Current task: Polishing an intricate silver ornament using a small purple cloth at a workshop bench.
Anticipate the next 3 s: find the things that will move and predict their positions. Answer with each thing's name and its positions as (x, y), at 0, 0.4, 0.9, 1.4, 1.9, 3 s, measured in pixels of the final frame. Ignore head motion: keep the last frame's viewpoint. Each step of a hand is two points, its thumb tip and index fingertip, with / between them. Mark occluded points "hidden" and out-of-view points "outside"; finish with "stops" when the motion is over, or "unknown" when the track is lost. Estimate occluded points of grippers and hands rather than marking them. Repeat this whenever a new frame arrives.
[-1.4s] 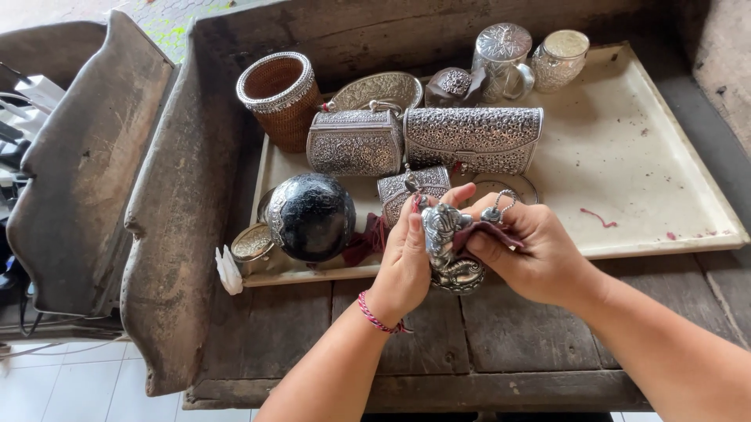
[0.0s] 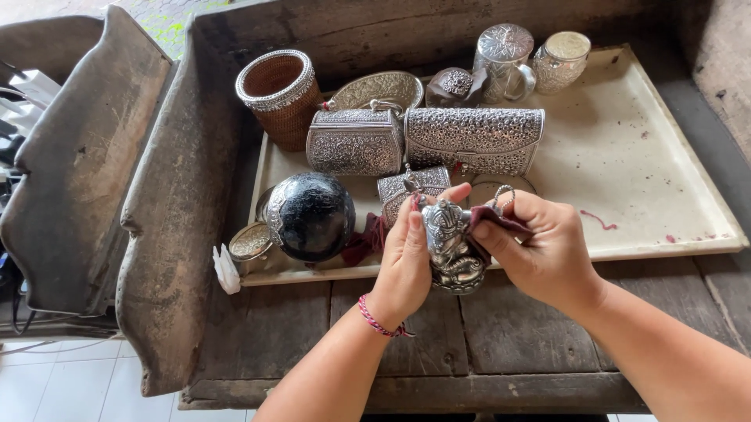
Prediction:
ornate silver figurine: (452, 245) (417, 223) (399, 216) (420, 217) (443, 227) (426, 227)
small purple polishing cloth: (494, 220) (484, 206) (438, 219) (447, 241) (464, 260) (471, 263)
left hand: (410, 213)/(439, 211) (372, 192)/(420, 189) (351, 189)/(427, 200) (373, 195)/(406, 188) (398, 204)/(428, 197) (391, 191)/(424, 193)
right hand: (475, 225)/(478, 225) (476, 199)/(474, 192) (462, 260)/(445, 228) (441, 271)/(447, 259) (449, 282)/(453, 230) (455, 296)/(433, 226)

